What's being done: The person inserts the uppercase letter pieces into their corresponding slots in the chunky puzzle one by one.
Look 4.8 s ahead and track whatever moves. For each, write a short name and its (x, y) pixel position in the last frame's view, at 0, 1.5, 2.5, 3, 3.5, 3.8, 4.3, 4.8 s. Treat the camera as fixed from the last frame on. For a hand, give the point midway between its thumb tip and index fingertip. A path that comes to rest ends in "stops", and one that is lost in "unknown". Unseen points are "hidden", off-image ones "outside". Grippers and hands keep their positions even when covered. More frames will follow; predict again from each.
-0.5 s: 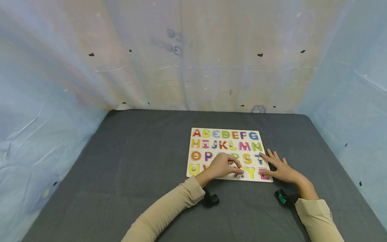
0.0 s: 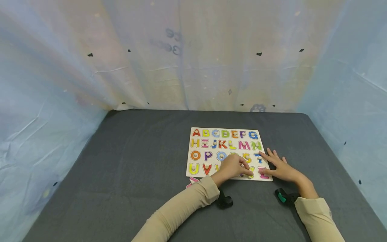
pink letter Z piece: (193, 182) (193, 182) (211, 185) (212, 185) (213, 185) (213, 186) (217, 189) (217, 188)
left hand: (249, 173) (215, 166) (209, 183) (208, 184) (209, 185) (212, 187) stops

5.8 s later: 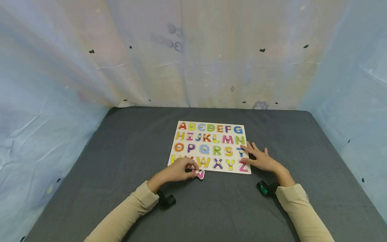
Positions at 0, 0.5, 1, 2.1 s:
pink letter Z piece: (199, 173) (220, 169) (238, 169) (243, 166)
left hand: (195, 176) (218, 172) (236, 169) (241, 166)

